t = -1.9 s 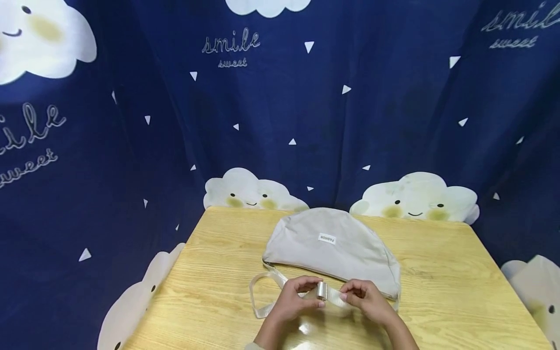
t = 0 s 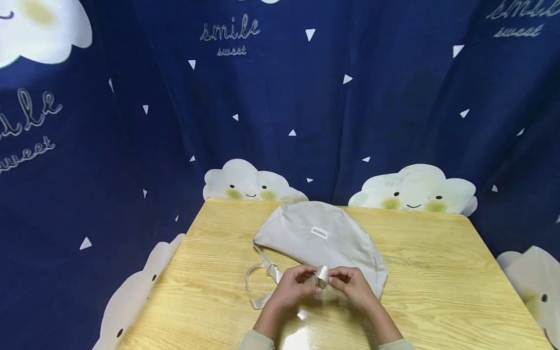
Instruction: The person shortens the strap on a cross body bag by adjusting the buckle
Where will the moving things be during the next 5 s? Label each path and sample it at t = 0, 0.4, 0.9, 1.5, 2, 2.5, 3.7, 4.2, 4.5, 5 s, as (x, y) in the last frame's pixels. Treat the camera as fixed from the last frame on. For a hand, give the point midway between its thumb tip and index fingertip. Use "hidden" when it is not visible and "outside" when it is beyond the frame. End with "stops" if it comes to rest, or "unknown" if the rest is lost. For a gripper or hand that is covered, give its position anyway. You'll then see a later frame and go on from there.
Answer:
left hand: (322, 280) (320, 278) (323, 282) (322, 281) (319, 281) (320, 283) (307, 283) (317, 282) (320, 280) (309, 282)
right hand: (329, 278) (338, 285) (331, 280) (324, 284) (322, 289) (330, 286) (333, 283) stops

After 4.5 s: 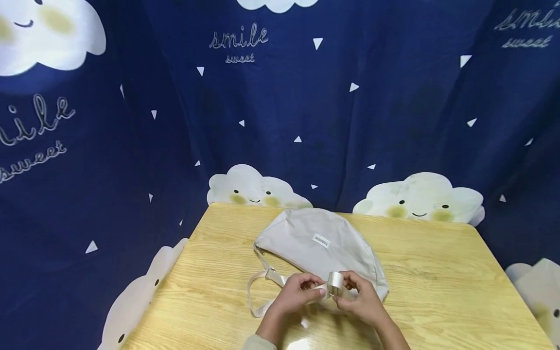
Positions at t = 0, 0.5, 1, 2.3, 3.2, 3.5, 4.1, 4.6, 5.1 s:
light gray crossbody bag: (321, 250) (321, 248) (320, 249) (321, 250) (329, 250) stops
left hand: (325, 287) (313, 290) (326, 287) (275, 263) (266, 253) (265, 254) (264, 258) stops
right hand: (336, 288) (337, 288) (334, 288) (348, 309) (351, 301) (344, 296) (368, 298) (401, 301) (401, 306)

